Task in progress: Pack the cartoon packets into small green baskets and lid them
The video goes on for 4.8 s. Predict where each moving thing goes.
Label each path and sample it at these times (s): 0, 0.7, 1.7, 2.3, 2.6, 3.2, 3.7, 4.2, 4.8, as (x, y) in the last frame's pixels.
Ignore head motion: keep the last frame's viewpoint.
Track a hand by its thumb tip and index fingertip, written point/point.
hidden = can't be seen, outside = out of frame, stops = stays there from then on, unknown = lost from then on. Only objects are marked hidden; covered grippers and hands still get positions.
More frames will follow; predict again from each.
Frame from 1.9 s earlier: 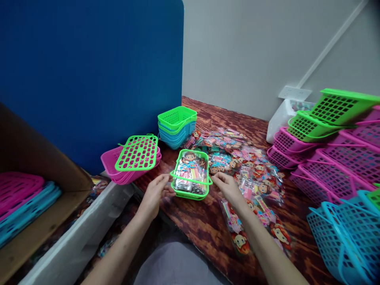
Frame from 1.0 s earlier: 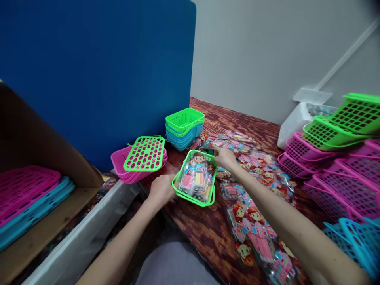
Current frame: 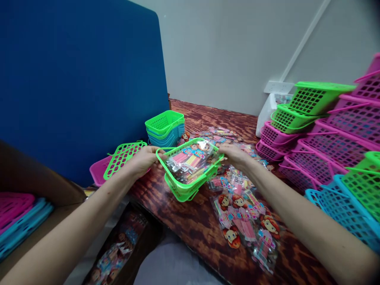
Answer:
green basket filled with cartoon packets: (190, 164) (212, 173) (190, 221) (187, 177) (184, 180) stops
empty small green basket: (188, 183) (178, 185) (167, 163) (169, 158) stops
bunch of pink cartoon packets: (243, 222) (243, 222) (243, 222) (243, 222) (243, 222) (243, 222) (242, 211) (266, 219) (240, 221)
left hand: (171, 158)/(165, 158) (190, 161)/(183, 162) (172, 177)/(175, 174) (196, 203)/(201, 186) (200, 199)/(201, 181) (220, 203)/(220, 185) (221, 216)/(229, 214) (219, 220)/(223, 207) (234, 224)/(232, 220)
right hand: (215, 154)/(220, 154) (243, 163)/(247, 163) (217, 197)/(223, 197) (220, 175)/(222, 173) (246, 221)/(249, 207) (267, 220)/(261, 213) (249, 216)/(250, 215) (269, 228)/(268, 222) (245, 227)/(241, 217)

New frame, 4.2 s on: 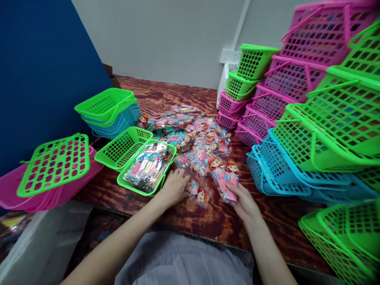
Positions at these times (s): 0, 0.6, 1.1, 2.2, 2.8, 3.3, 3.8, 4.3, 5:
bunch of pink cartoon packets: (223, 179) (202, 188) (206, 184) (201, 202) (199, 204) (188, 182) (183, 176) (191, 188) (189, 193)
left hand: (188, 194)/(191, 181) (200, 192)/(199, 189) (191, 199)/(191, 198) (189, 203)/(192, 201) (191, 204)/(192, 204) (190, 194)/(191, 189) (189, 188)/(192, 182) (186, 197)/(194, 184) (185, 199)/(190, 194)
right hand: (225, 185)/(226, 181) (206, 192)/(204, 185) (210, 191)/(209, 179) (210, 196)/(206, 194) (216, 161)/(220, 161) (213, 166)/(219, 164) (201, 177)/(200, 180) (172, 141)/(172, 136) (173, 142)/(176, 145)

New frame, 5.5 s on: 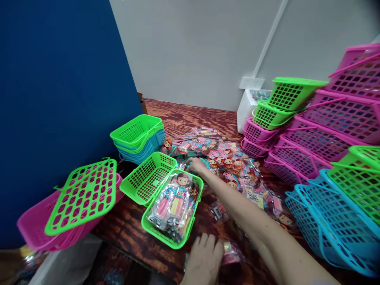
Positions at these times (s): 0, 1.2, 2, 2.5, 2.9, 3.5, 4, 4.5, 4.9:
bunch of pink cartoon packets: (229, 253) (228, 262) outside (242, 284) (241, 280) outside outside (237, 283) (235, 276)
bunch of teal cartoon packets: (186, 165) (240, 244) (248, 262) (252, 259) (256, 263) (253, 263) (251, 258) (277, 250) (288, 257)
left hand: (218, 254)/(219, 242) (212, 261)/(220, 257) outside (225, 278)/(232, 279) (227, 278)/(231, 279) (225, 284)/(234, 284) outside (223, 277)/(229, 273) (218, 278)/(227, 271)
right hand: (185, 164)/(187, 164) (255, 261)/(239, 239) (265, 275)/(252, 242) (268, 276)/(255, 239) (291, 284)/(270, 245) (275, 277)/(265, 252) (262, 268)/(257, 250) (284, 258)/(269, 244) (291, 260)/(283, 261)

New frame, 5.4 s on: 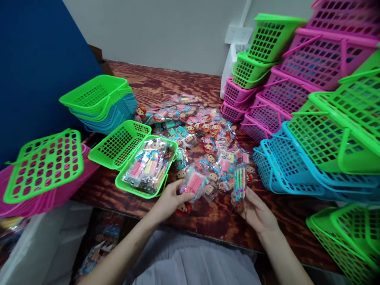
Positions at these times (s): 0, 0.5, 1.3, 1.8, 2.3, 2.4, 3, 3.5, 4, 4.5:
bunch of pink cartoon packets: (192, 188) (189, 196) (196, 197) (176, 206) (182, 204) (182, 200) (193, 198) (168, 202) (158, 207) (159, 207)
bunch of teal cartoon packets: (240, 186) (227, 203) (201, 201) (182, 205) (187, 204) (186, 200) (197, 196) (174, 198) (163, 201) (164, 201)
left hand: (196, 195)/(194, 187) (188, 186)/(193, 190) (201, 197)/(199, 186) (185, 199)/(181, 192) (189, 210)/(187, 194) (190, 208)/(187, 190) (202, 204)/(196, 188) (178, 197)/(174, 180) (164, 197)/(163, 180) (154, 192)/(160, 176)
right hand: (244, 191)/(238, 186) (231, 201)/(222, 188) (195, 202)/(195, 193) (198, 190)/(200, 202) (201, 192)/(202, 196) (204, 182)/(201, 175) (205, 189)/(203, 185) (199, 178)/(190, 168) (161, 202)/(165, 177) (159, 205)/(168, 176)

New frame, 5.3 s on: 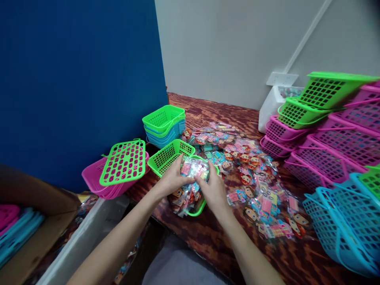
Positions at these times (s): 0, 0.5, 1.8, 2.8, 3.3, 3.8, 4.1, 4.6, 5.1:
green perforated lid: (124, 162) (124, 162) (124, 162) (124, 162) (123, 162) (134, 139) (176, 136) (201, 182) (201, 189)
bunch of pink cartoon packets: (191, 178) (195, 183) (207, 187) (204, 191) (205, 179) (202, 199) (201, 186) hidden hidden
left hand: (194, 178)/(183, 154) (191, 168)/(193, 163) (206, 188)/(204, 172) (207, 190)/(206, 175) (208, 191)/(202, 173) (207, 191)/(208, 176) (201, 198)/(199, 182) (187, 200)/(197, 195) (182, 183)/(184, 174)
right hand: (197, 175)/(208, 160) (210, 176)/(213, 166) (209, 187)/(214, 173) (202, 171)/(199, 166) (129, 181)/(119, 170) (141, 137)/(140, 141) (191, 151)/(181, 142) (217, 209)/(202, 194) (216, 220)/(199, 203)

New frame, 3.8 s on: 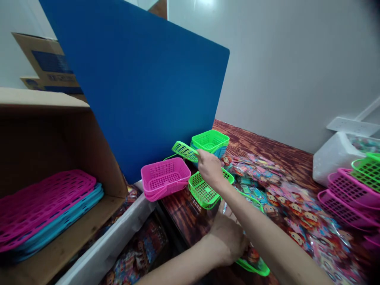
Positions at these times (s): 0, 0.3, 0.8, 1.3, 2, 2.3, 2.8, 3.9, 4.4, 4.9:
green basket filled with cartoon packets: (245, 232) (245, 232) (245, 232) (245, 232) (245, 232) (245, 232) (245, 232) (245, 232) (260, 246) (262, 247)
green perforated lid: (188, 153) (236, 163) (247, 218) (244, 225) (244, 230) (244, 231) (245, 229) (252, 248) (252, 241) (251, 242)
bunch of pink cartoon packets: (246, 237) (249, 222) hidden hidden hidden hidden hidden hidden hidden hidden
left hand: (255, 231)/(256, 214) (249, 237)/(246, 217) (231, 232)/(241, 231) (224, 210)/(226, 201) (225, 213)/(227, 203) (225, 213)/(226, 203) (229, 211)/(230, 209) (237, 198)/(240, 203) (237, 199)/(242, 197) (239, 199)/(242, 197)
right hand: (200, 154)/(195, 157) (259, 184)/(247, 172) (268, 260)/(251, 232) (266, 274)/(246, 242) (236, 206)/(240, 195) (236, 208)/(241, 195) (238, 204)/(241, 193) (251, 216)/(252, 204) (278, 215)/(270, 209) (278, 210)/(271, 216)

